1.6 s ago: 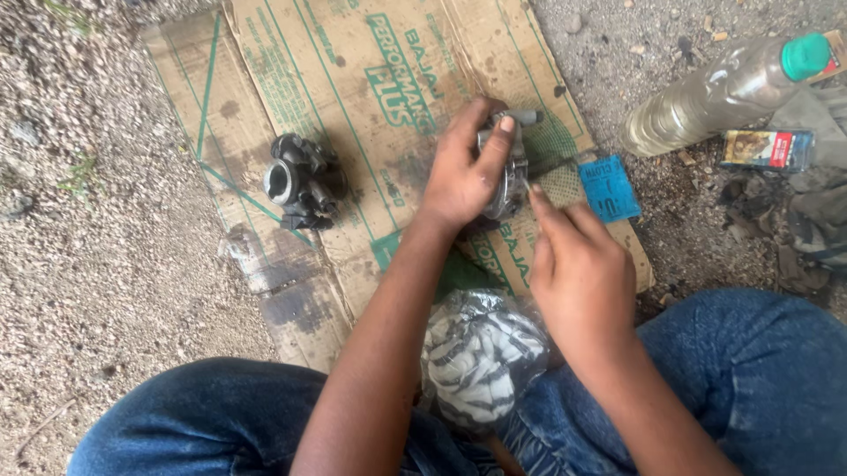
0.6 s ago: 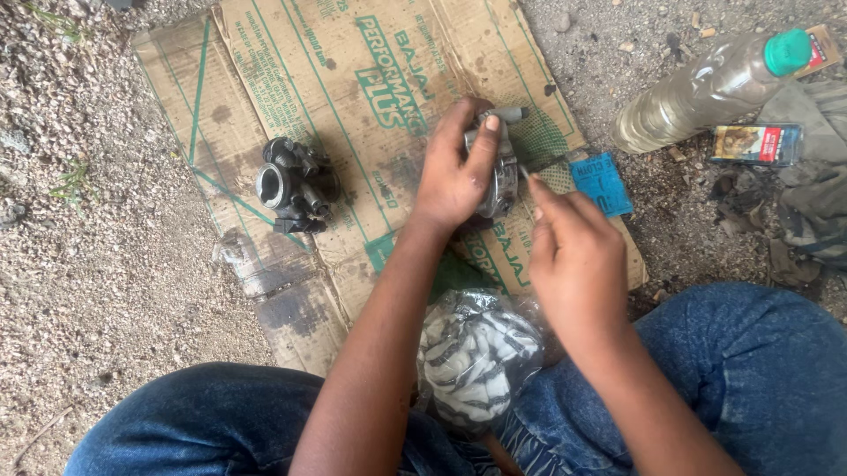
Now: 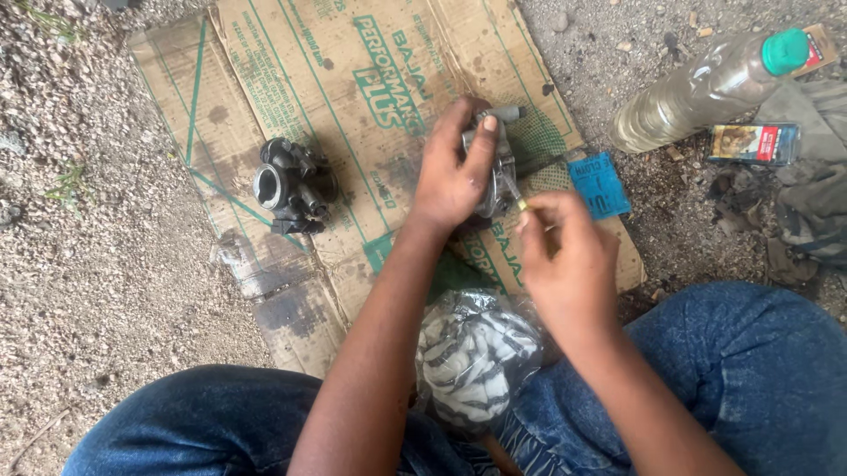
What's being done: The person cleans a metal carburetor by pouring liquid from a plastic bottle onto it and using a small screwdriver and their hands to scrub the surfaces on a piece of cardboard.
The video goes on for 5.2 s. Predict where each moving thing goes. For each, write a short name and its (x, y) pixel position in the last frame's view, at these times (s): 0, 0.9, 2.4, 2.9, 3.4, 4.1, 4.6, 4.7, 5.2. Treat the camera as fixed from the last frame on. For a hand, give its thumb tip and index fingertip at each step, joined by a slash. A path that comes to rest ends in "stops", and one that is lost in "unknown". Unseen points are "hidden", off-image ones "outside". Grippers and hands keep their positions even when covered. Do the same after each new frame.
silver metal carburetor part: (495, 161) (500, 162) (509, 168) stops
small yellow-handled screwdriver: (527, 212) (533, 213) (544, 223) (530, 225) (540, 213) (532, 235) (528, 215) (540, 214) (505, 269)
left hand: (490, 121)/(486, 114) (496, 125)/(491, 111) (501, 137)/(502, 119) (501, 143)/(499, 126) (499, 140)/(500, 124) stops
right hand: (522, 213)/(526, 201) (529, 212)/(536, 207) (543, 222)/(549, 216) (526, 223)/(535, 219) (537, 211)/(546, 212) (531, 233)/(538, 231) (527, 213)/(534, 209) (536, 212)/(542, 202) (660, 107)/(721, 75)

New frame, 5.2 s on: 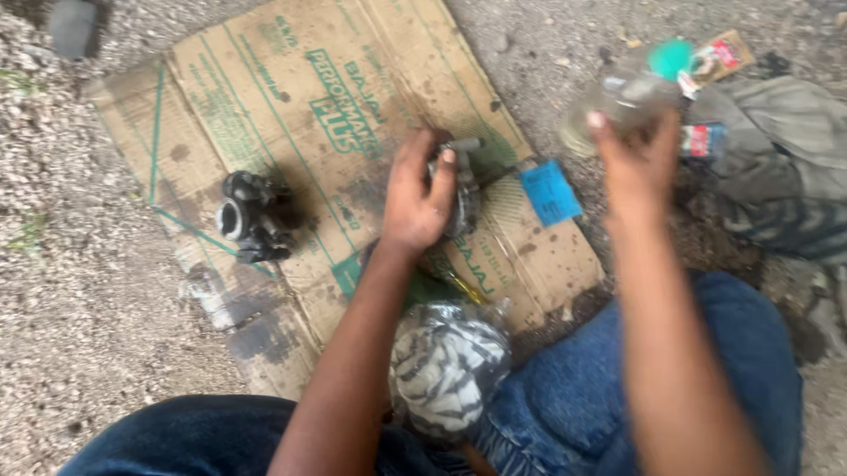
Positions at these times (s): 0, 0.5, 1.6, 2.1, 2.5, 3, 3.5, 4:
silver metal carburetor part: (459, 186) (434, 188) (457, 200) (428, 199) (436, 208) (464, 198) (459, 183) (438, 186)
clear plastic bottle with green cap: (625, 102) (523, 290) (563, 378) (571, 376) (567, 385) (572, 367) (583, 350) (579, 365)
left hand: (448, 154)/(448, 142) (412, 139)/(427, 146) (474, 231)/(454, 160) (412, 190)/(406, 135) (434, 225)/(429, 145) (465, 237)/(472, 164) (482, 211)/(456, 147) (445, 203)/(429, 137)
right hand: (595, 116)/(646, 84) (566, 320)/(513, 247) (542, 310)/(516, 298) (551, 300)/(527, 256) (544, 306)/(521, 246) (553, 290)/(529, 237) (567, 280)/(544, 232) (557, 294)/(529, 245)

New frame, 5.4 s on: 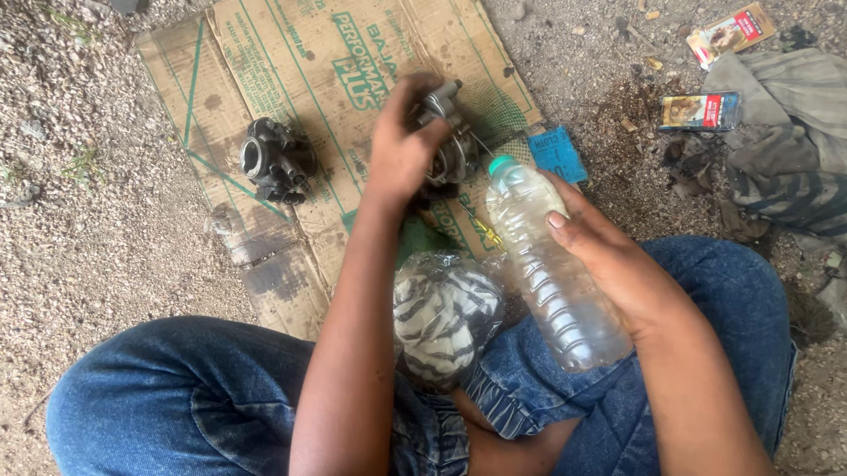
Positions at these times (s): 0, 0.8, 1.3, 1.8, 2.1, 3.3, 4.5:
silver metal carburetor part: (450, 138) (432, 127) (431, 131) (431, 130) (431, 131) (430, 130) (435, 136)
left hand: (443, 124)/(437, 84) (456, 146)/(429, 86) (456, 142)/(426, 87) (444, 130)/(425, 79) (450, 145)/(427, 89) (449, 145)/(428, 92) (451, 149)/(444, 101)
right hand: (556, 218)/(542, 183) (549, 218)/(535, 179) (535, 227)/(520, 186) (542, 220)/(524, 181) (539, 219)/(524, 179) (542, 213)/(531, 174) (533, 217)/(523, 175)

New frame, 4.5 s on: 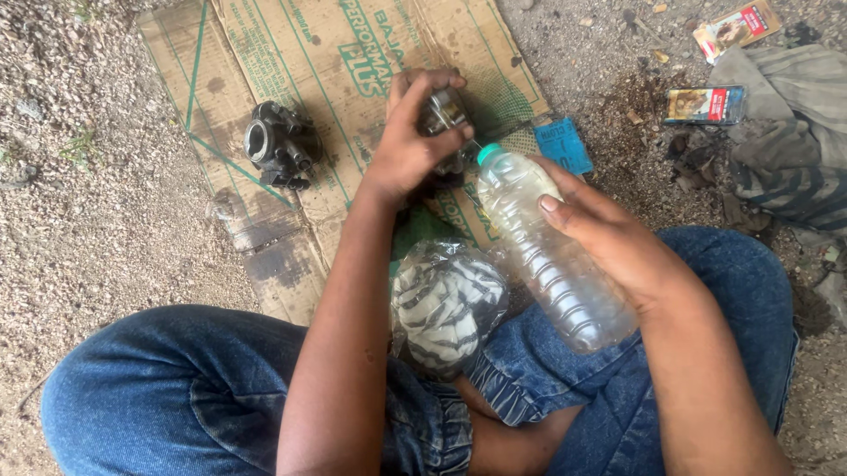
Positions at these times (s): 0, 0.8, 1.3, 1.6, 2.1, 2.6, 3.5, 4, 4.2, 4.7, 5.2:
silver metal carburetor part: (447, 123) (442, 122) (444, 118) (426, 111) (430, 116) (409, 115) (412, 108) (416, 113) (415, 111) (413, 106) (406, 101)
clear plastic bottle with green cap: (553, 249) (578, 124) (587, 46) (575, 37) (576, 24) (571, 35) (568, 33) (548, 38) (559, 28) (561, 24) (569, 12)
left hand: (463, 137)/(457, 86) (455, 108)/(443, 68) (456, 119)/(456, 70) (434, 109)/(425, 74) (427, 109)/(427, 74) (417, 108)/(410, 68) (402, 82)/(401, 39) (397, 100)/(410, 64) (398, 94)/(406, 61) (381, 91)/(402, 54) (415, 100)/(383, 48)
right hand: (547, 207)/(536, 164) (550, 149)/(541, 66) (568, 85)/(529, 34) (557, 79)/(526, 33) (589, 44)/(539, 24) (582, 56)/(541, 45) (581, 61)/(541, 36) (557, 58)/(519, 40) (569, 53)/(523, 31) (582, 59)/(538, 17) (586, 41)/(542, 16)

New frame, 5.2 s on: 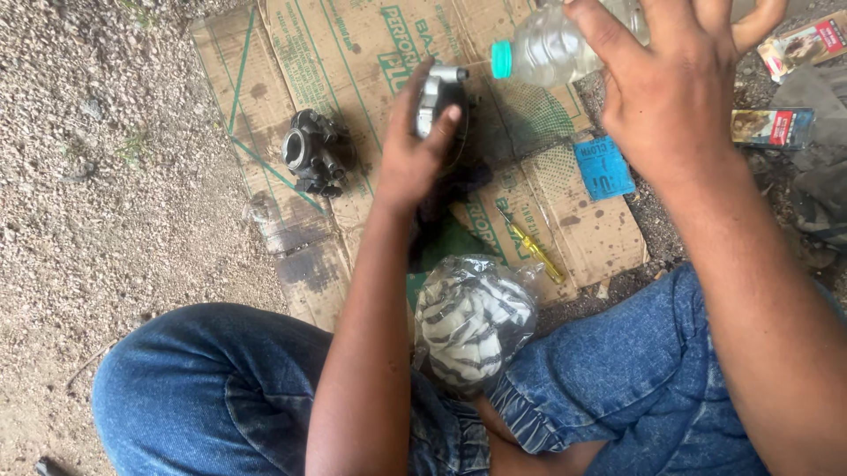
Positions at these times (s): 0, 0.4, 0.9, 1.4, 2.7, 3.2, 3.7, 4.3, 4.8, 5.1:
clear plastic bottle with green cap: (619, 29) (615, 32) (615, 39) (619, 37) (634, 41) (636, 34) (629, 35) (646, 30) (667, 25) (663, 23)
left hand: (455, 112)/(427, 61) (460, 118)/(429, 65) (421, 102)/(431, 64) (415, 95)/(430, 62) (400, 115)/(430, 61) (416, 114)/(436, 65) (429, 114)/(448, 69) (435, 88)/(450, 53) (442, 100)/(464, 82) (425, 107)/(457, 72)
right hand: (637, 59)/(591, 33) (639, 66)/(589, 50) (638, 69)/(586, 59) (641, 60)/(587, 56) (629, 56)/(591, 59) (641, 68)/(590, 62) (626, 65)/(577, 61) (654, 58)/(595, 56) (656, 68)/(607, 55) (657, 67)/(605, 55)

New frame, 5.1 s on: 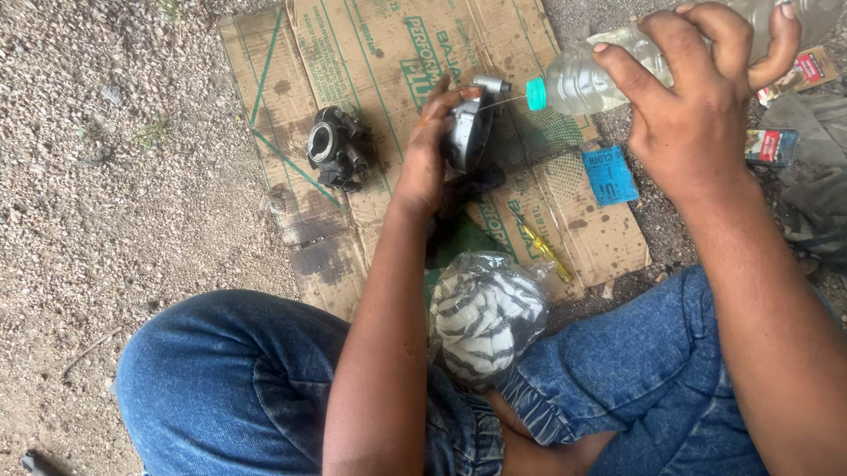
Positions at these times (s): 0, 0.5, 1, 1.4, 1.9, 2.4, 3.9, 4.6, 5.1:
silver metal carburetor part: (472, 126) (477, 128) (478, 128) (494, 140) (469, 116) (467, 107) (487, 112) (484, 114) (482, 106)
clear plastic bottle with green cap: (668, 57) (661, 58) (667, 55) (658, 57) (670, 56) (685, 44) (689, 54) (669, 61) (663, 65)
left hand: (447, 117)/(478, 88) (450, 119)/(481, 96) (463, 124)/(475, 83) (481, 146)/(494, 101) (439, 121)/(452, 84) (467, 125)/(435, 61) (457, 133)/(479, 67) (468, 134)/(459, 50) (499, 125)/(479, 80)
right hand: (661, 95)/(617, 81) (658, 97)/(615, 82) (666, 93)/(621, 81) (667, 81)/(620, 79) (675, 96)/(632, 84) (683, 58)/(630, 50) (687, 86)/(640, 75) (647, 91)/(602, 84) (636, 90)/(588, 86)

